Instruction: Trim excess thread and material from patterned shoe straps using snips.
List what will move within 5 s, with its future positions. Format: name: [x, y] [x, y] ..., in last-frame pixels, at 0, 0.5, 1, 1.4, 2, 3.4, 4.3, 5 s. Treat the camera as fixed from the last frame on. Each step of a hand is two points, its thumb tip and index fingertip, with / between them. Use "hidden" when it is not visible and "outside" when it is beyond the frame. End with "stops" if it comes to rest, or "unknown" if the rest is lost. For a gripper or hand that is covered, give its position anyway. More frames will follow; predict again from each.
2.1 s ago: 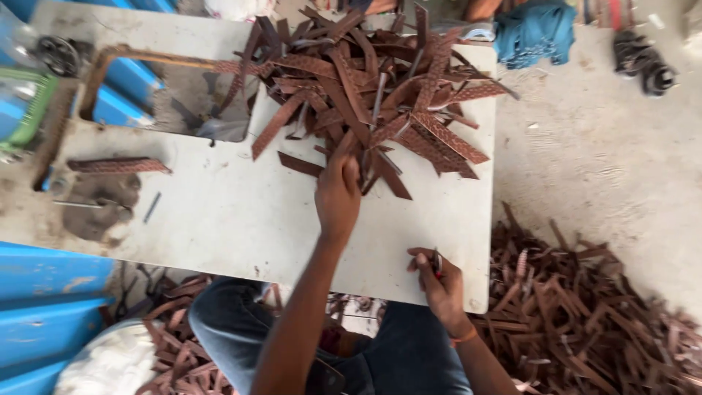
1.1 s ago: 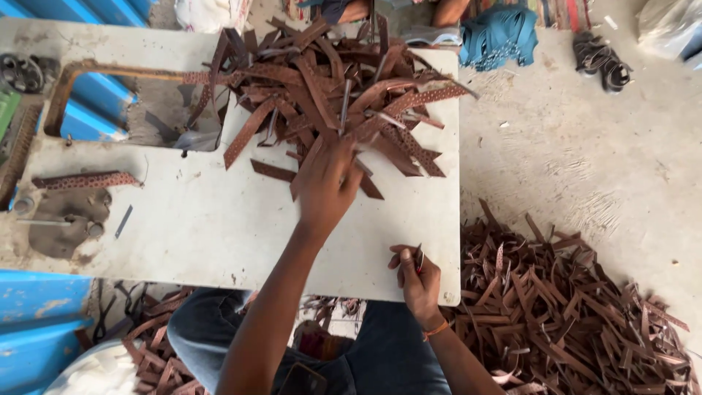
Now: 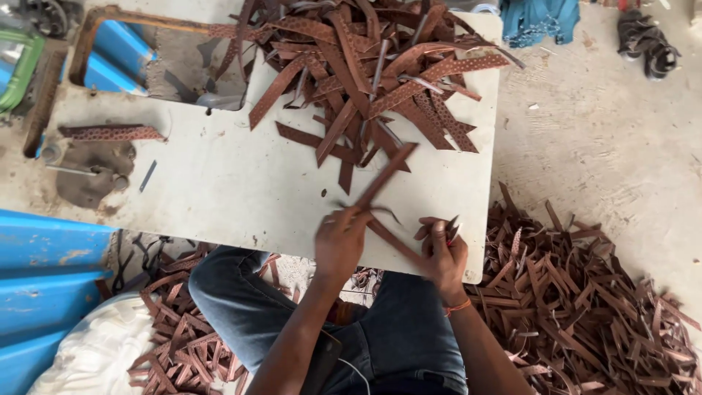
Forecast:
red-handled thread snips: [452, 229] [433, 220] [383, 246] [399, 243] [390, 233] stops
brown V-shaped shoe strap: [370, 197] [374, 205] [383, 201] stops
thin brown and grey strip: [381, 211] [387, 212] [356, 223] [356, 212] [363, 212] [366, 212] [361, 210] [367, 224]
left hand: [361, 223]/[368, 213] [376, 226]/[373, 218] [378, 222]/[374, 210] [371, 216]/[366, 217] [374, 216]/[372, 221] [376, 218]/[374, 222] [373, 217]/[372, 223] [373, 226]/[376, 225]
right hand: [439, 222]/[421, 224] [416, 216]/[422, 196] [370, 247]/[368, 237] [400, 246]/[398, 231] [392, 236]/[391, 222] [390, 235]/[392, 223] [393, 230]/[393, 220] [389, 226]/[391, 223]

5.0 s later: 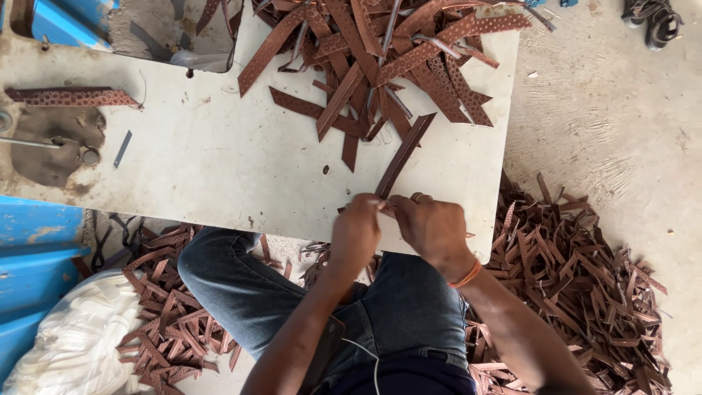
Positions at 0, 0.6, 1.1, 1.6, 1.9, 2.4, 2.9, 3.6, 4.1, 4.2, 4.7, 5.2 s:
red-handled thread snips: [391, 210] [399, 215] [399, 214] [402, 214] [397, 222] [405, 242] [401, 254] [434, 122] [440, 221] [433, 221] [425, 231] [438, 199]
brown V-shaped shoe strap: [385, 184] [385, 188] [388, 195] [390, 192] [382, 195] [379, 204] [343, 263] hidden hidden hidden hidden hidden
brown V-shaped shoe strap: hidden hidden hidden hidden hidden hidden hidden [412, 116] [373, 200] [368, 199] [382, 200] [391, 193]
thin brown and grey strip: [367, 204] [365, 203] [346, 195] [268, 233] [320, 266] hidden hidden hidden hidden hidden hidden hidden
left hand: [374, 207]/[376, 205] [375, 206]/[372, 205] [359, 196]/[360, 203] [264, 234]/[281, 227] [324, 277]/[324, 280] [346, 241]/[341, 236] [335, 258]/[335, 255] [268, 287]/[265, 282] [386, 210]/[389, 209] [373, 219]/[368, 204] [372, 219]/[358, 197] [385, 218]/[382, 207]
right hand: [392, 207]/[393, 203] [391, 215]/[391, 204] [394, 215]/[401, 219] [394, 218]/[405, 203] [395, 232]/[398, 210] [391, 241]/[397, 218] [396, 257]/[384, 242] [410, 116]/[409, 127] [425, 210]/[427, 197] [421, 215]/[425, 202] [418, 230]/[422, 205] [418, 198]/[434, 175]

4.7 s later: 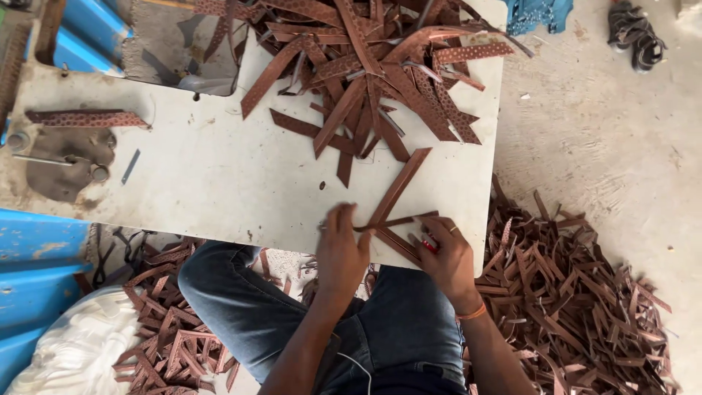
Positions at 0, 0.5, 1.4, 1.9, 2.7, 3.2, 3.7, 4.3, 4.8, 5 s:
red-handled thread snips: [426, 242] [438, 212] [417, 240] [400, 232] [401, 231] [401, 227] [408, 232] stops
brown V-shaped shoe strap: [383, 213] [392, 205] [395, 208] stops
left hand: [373, 231]/[359, 210] [386, 230]/[383, 219] [384, 222]/[385, 221] [389, 224]/[386, 221] [382, 222]/[382, 221] stops
right hand: [419, 242]/[422, 218] [419, 211]/[434, 188] [406, 239]/[410, 222] [405, 237]/[404, 227] [408, 234]/[407, 228] [406, 231]/[406, 222] [403, 230]/[403, 222] [405, 236]/[405, 226] [400, 236]/[401, 225] [398, 240]/[401, 230]

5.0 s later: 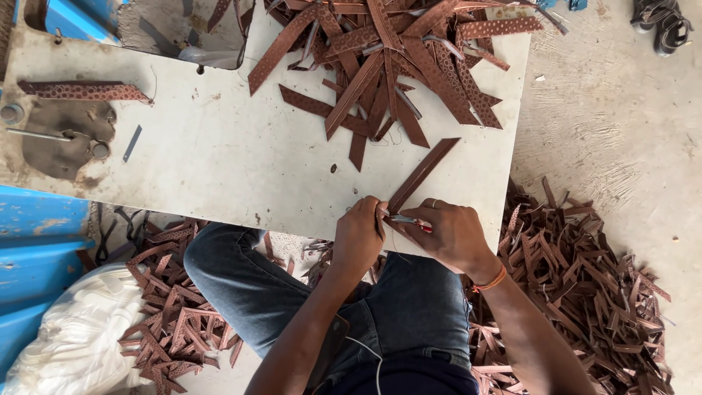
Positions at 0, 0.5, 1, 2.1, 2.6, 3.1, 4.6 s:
red-handled thread snips: [410, 222] [409, 220] [404, 214] [404, 214] [405, 213] [407, 210] [451, 222]
left hand: [385, 204]/[378, 209] [375, 198]/[375, 206] [370, 196]/[372, 207] [368, 195]/[371, 207] [369, 195]/[372, 207] [366, 197]/[372, 205] [387, 130]/[364, 112]
right hand: [401, 227]/[403, 217] [403, 222]/[406, 215] [401, 216]/[406, 213] [399, 219]/[402, 210] [398, 218]/[403, 211] [399, 216]/[403, 212] [432, 212]/[430, 206]

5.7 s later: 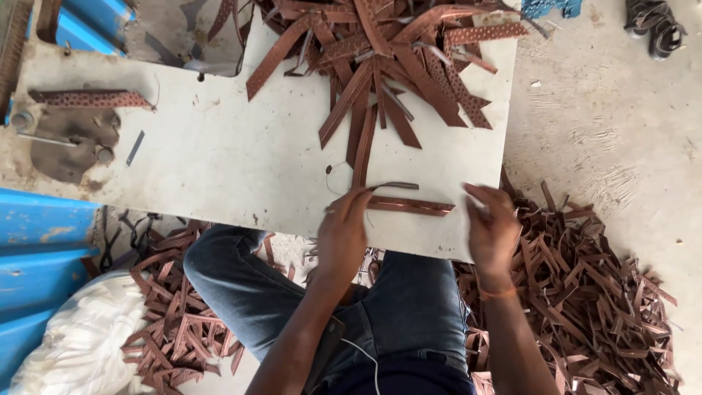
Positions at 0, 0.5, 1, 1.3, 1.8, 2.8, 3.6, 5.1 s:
red-handled thread snips: [480, 208] [421, 214] [420, 219] [427, 225] [422, 233] [426, 229] [411, 226] [406, 219]
brown V-shaped shoe strap: [366, 193] [375, 199] [405, 218] [399, 190] [394, 194] stops
left hand: [360, 210]/[363, 195] [371, 211]/[369, 201] [399, 222]/[395, 203] [399, 208]/[392, 208] [389, 212]/[383, 210] [387, 211]/[383, 215] [390, 213]/[386, 214] [386, 210]/[380, 210]
right hand: [472, 198]/[471, 186] [421, 212]/[415, 196] [395, 217]/[392, 211] [411, 225]/[412, 208] [423, 235]/[418, 218] [422, 233]/[422, 217] [406, 228]/[407, 214] [404, 222]/[403, 212]

